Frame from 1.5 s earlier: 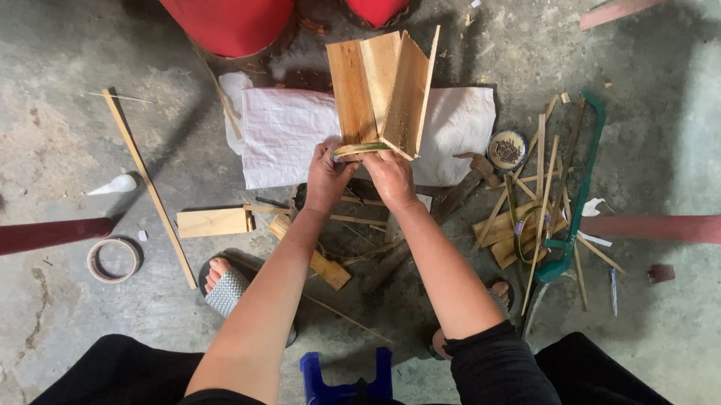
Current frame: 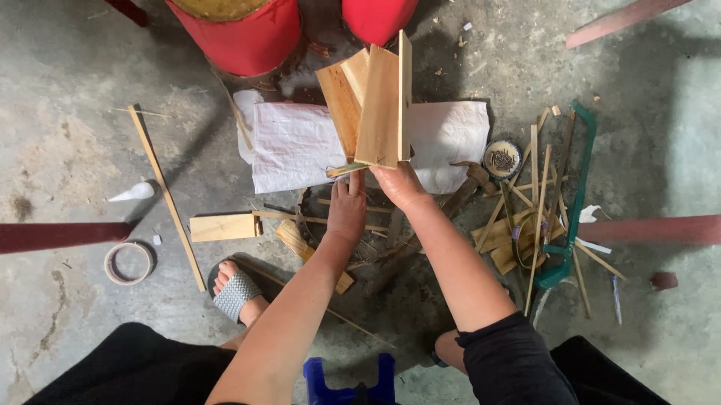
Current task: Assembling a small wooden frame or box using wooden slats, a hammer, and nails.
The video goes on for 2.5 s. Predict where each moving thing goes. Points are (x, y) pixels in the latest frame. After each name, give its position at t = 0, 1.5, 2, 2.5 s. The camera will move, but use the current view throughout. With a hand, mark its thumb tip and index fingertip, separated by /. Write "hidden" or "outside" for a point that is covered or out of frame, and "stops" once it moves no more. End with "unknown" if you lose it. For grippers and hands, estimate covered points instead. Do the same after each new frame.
left hand: (359, 194)/(360, 166) (361, 202)/(370, 166) (363, 204)/(371, 176) (367, 206)/(373, 176)
right hand: (368, 169)/(374, 166) (531, 178)/(530, 173) (507, 163)/(512, 160) (499, 161)/(507, 161)

